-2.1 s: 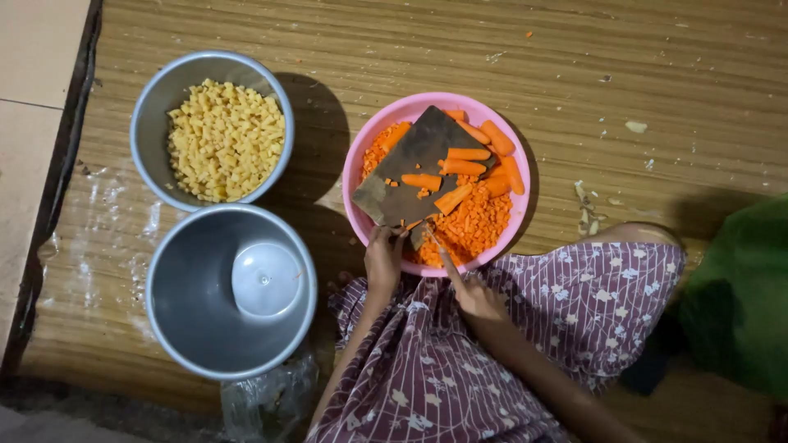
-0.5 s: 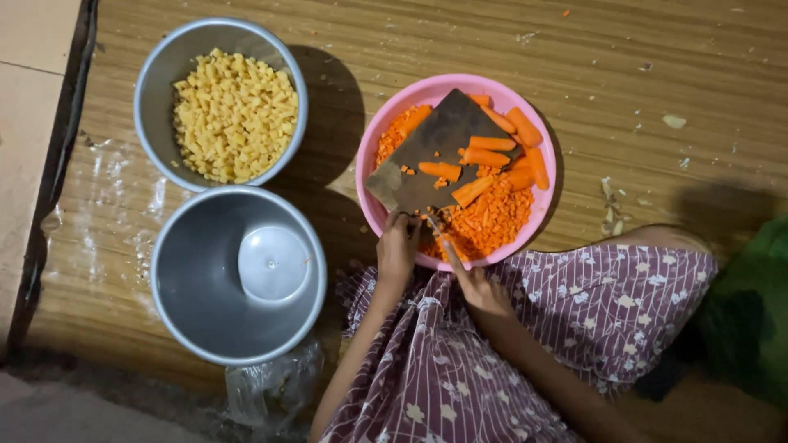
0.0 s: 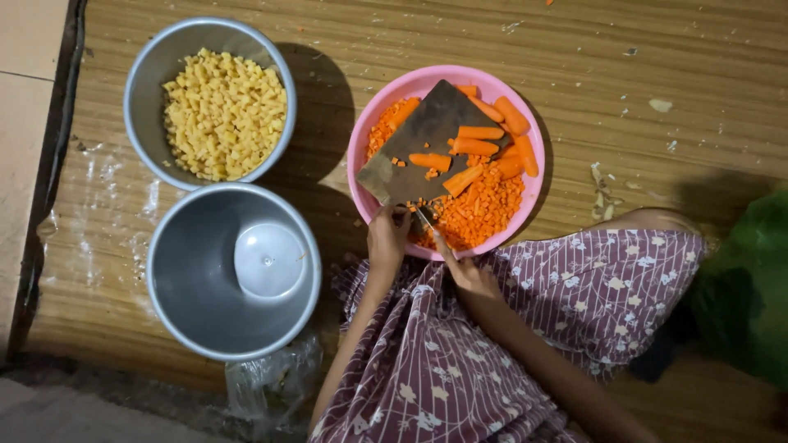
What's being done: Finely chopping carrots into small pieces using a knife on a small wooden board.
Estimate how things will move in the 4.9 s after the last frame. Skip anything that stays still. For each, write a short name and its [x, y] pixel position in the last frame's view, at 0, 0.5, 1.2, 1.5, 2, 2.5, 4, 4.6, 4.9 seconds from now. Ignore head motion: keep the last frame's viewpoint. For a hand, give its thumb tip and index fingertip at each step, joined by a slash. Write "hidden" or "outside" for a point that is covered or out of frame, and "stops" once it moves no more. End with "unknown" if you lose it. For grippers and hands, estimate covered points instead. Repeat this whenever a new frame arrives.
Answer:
small kitchen knife: [432, 231] [453, 228] [512, 232] [512, 234] [505, 231] [519, 227] [517, 225] [451, 227] [443, 222]
thin carrot strips: hidden hidden hidden hidden hidden hidden [449, 203] [411, 202] [414, 199]
left hand: [410, 216]/[406, 214] [418, 221]/[416, 218] [433, 208]/[429, 181] [442, 209]/[445, 203] [439, 221]/[442, 201] [470, 198]/[459, 181] [451, 210]/[446, 206] [411, 213]/[402, 200] [416, 214]/[412, 206]
right hand: [459, 273]/[433, 237] [462, 263]/[449, 222] [515, 270]/[515, 234] [514, 272]/[516, 239] [507, 267]/[510, 235] [518, 260]/[525, 229] [518, 259]/[524, 229] [474, 271]/[449, 230] [465, 270]/[444, 230]

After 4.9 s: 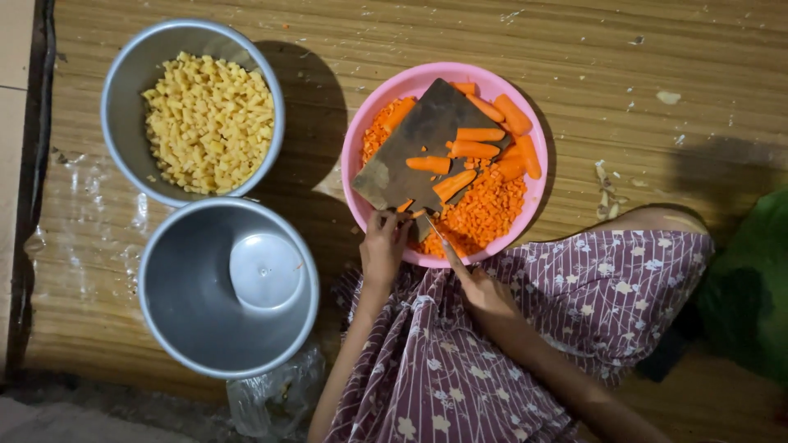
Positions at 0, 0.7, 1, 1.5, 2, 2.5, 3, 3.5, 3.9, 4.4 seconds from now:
small kitchen knife: [440, 237] [424, 240] [420, 239] [445, 239] [420, 232] [462, 227] [554, 234] [554, 240] [519, 233] [434, 230]
carrot piece slit lengthwise: [453, 186] [453, 186] [453, 186] [453, 186] [453, 186] [453, 186] [453, 186] [456, 194] [419, 197] [417, 216]
left hand: [412, 226]/[407, 218] [407, 224]/[404, 221] [403, 224]/[394, 219] [402, 220]/[394, 215] [398, 225]/[395, 222] [416, 216]/[407, 213] [456, 226]/[462, 222] [452, 210]/[445, 195] [415, 204]/[412, 199] [417, 225]/[412, 223]
right hand: [463, 287]/[441, 246] [451, 295]/[432, 244] [451, 285]/[425, 256] [461, 285]/[441, 246] [442, 275]/[417, 233] [471, 264]/[456, 225] [550, 275]/[554, 242] [553, 274]/[560, 239] [527, 275]/[525, 243] [458, 268]/[438, 242]

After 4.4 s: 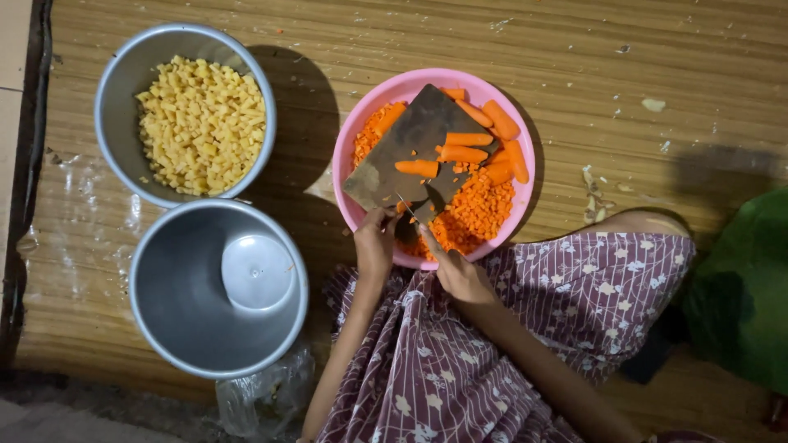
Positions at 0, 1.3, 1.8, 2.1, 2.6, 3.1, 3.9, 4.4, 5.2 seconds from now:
small kitchen knife: [416, 221] [477, 201] [426, 208] [410, 206] [414, 203] [411, 196] [402, 201] [408, 200] [399, 197]
tapered carrot piece: [417, 167] [409, 187] [393, 205] [395, 206] [392, 206] [391, 207] [396, 207] [391, 202] [397, 207]
left hand: [400, 217]/[395, 216] [407, 191]/[401, 175] [397, 215]/[379, 204] [401, 218]/[384, 202] [396, 222]/[382, 209] [392, 220]/[376, 201] [402, 226]/[388, 200] [397, 222]/[396, 208] [402, 224]/[394, 209]
right hand: [440, 259]/[420, 233] [486, 247]/[484, 215] [441, 250]/[432, 212] [427, 253]/[412, 213] [421, 246]/[425, 227] [414, 244]/[419, 220] [406, 251]/[408, 231] [422, 246]/[422, 220] [414, 244]/[416, 223]

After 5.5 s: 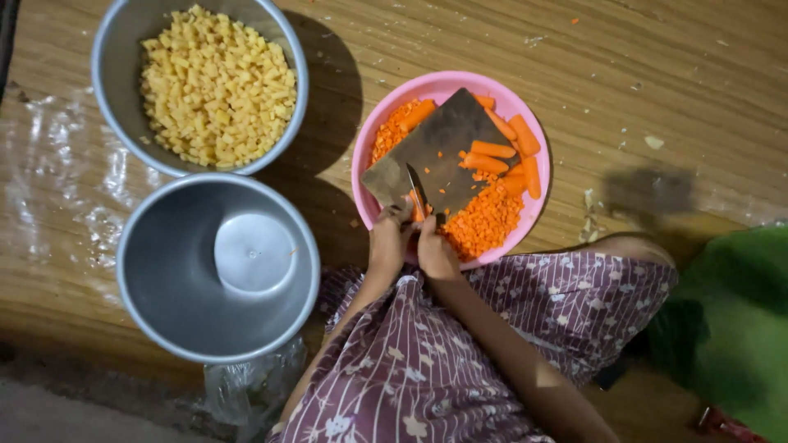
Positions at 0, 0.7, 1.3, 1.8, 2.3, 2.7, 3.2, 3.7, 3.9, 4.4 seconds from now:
small kitchen knife: [419, 194] [420, 207] [419, 204] [415, 208] [416, 206] [464, 200] [526, 217] [507, 212] [502, 215] [517, 220]
tapered carrot piece: [416, 208] [418, 217] [414, 212] [419, 209] [420, 210] [423, 215] [419, 226] [414, 240] stops
left hand: [420, 225]/[415, 208] [421, 228]/[413, 208] [420, 226]/[409, 219] [416, 228]/[411, 221] [414, 229]/[409, 225] [410, 215]/[417, 209] [478, 250]/[486, 250] outside/[700, 431] [600, 412]/[661, 382] [451, 208]/[457, 207]
right hand: [429, 241]/[431, 224] [432, 251]/[430, 236] [423, 246]/[430, 224] [426, 249]/[425, 235] [423, 246]/[431, 229] [462, 237]/[472, 225] [512, 252]/[520, 246] [493, 247]/[494, 249] [489, 247]/[491, 250] [508, 252]/[507, 258]

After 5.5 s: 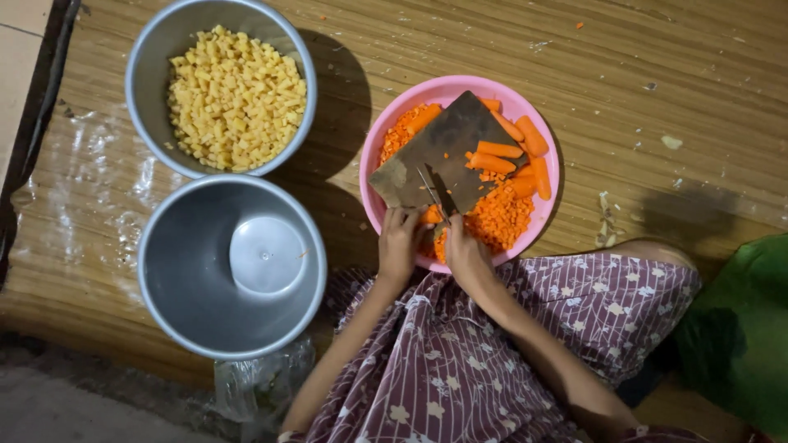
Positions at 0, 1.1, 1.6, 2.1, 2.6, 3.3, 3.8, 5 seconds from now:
small kitchen knife: [435, 198] [427, 188] [427, 194] [423, 199] [418, 192] stops
tapered carrot piece: [430, 215] [411, 198] [410, 205] [404, 203] [398, 197] [391, 200] [393, 198] [402, 202]
left hand: [433, 229]/[426, 212] [425, 224]/[420, 222] [424, 221]/[419, 219] [423, 223]/[418, 218] [421, 220]/[417, 217] [416, 226]/[409, 215] [416, 222]/[412, 221] [419, 222]/[413, 224]
right hand: [447, 235]/[449, 225] [441, 233]/[441, 220] [445, 242]/[442, 223] [439, 243]/[439, 229] [436, 236]/[438, 224] [432, 237]/[429, 204] [438, 246]/[426, 210] [439, 251]/[422, 202]

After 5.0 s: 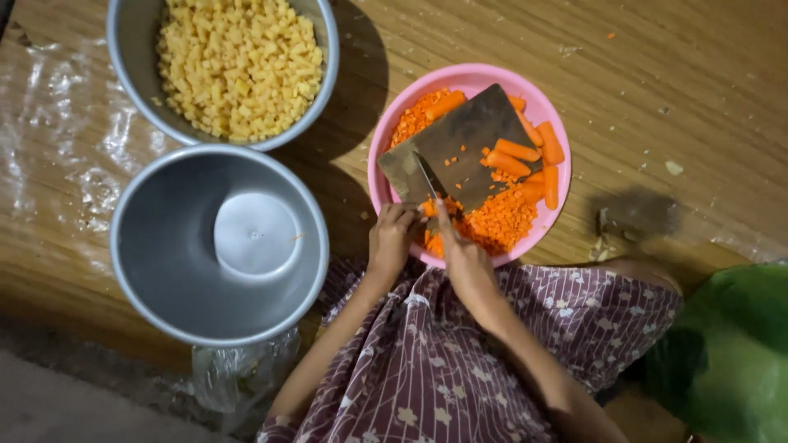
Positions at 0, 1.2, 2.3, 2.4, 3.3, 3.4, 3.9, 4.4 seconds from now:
small kitchen knife: [432, 186] [430, 197] [430, 191] [425, 193] [413, 184] [410, 182] [406, 184] [460, 205]
tapered carrot piece: [430, 208] [426, 202] [423, 200] [422, 203] [419, 206] [416, 204] [413, 208] hidden
left hand: [426, 222]/[419, 223] [416, 218]/[417, 219] [420, 215]/[420, 214] [418, 215]/[419, 214] [415, 218]/[410, 216] [414, 217]/[407, 215] [414, 217]/[397, 211] [422, 242]/[409, 232]
right hand: [444, 255]/[435, 203] [436, 244]/[452, 242] [431, 236]/[451, 233] [427, 237]/[447, 236] [421, 228]/[438, 225] [420, 228]/[436, 228] [412, 227]/[431, 223] [454, 249]/[469, 237]

